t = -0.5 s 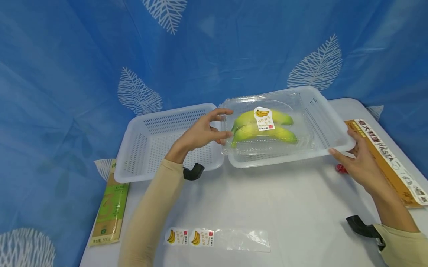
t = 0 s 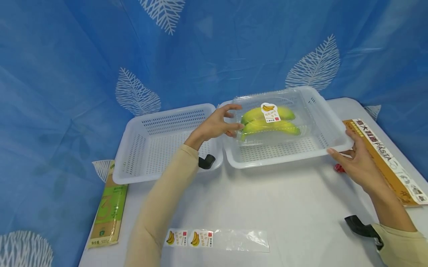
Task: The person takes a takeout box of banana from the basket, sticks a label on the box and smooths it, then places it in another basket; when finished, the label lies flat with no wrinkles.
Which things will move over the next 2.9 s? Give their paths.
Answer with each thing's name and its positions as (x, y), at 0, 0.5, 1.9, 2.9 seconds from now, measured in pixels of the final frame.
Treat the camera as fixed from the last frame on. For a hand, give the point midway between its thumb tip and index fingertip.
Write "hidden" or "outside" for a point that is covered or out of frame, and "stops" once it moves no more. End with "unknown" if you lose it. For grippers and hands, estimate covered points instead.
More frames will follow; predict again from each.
clear plastic box of bananas with label: (272, 122) (273, 128) stops
left hand: (244, 117) (251, 122) (255, 134) (244, 146)

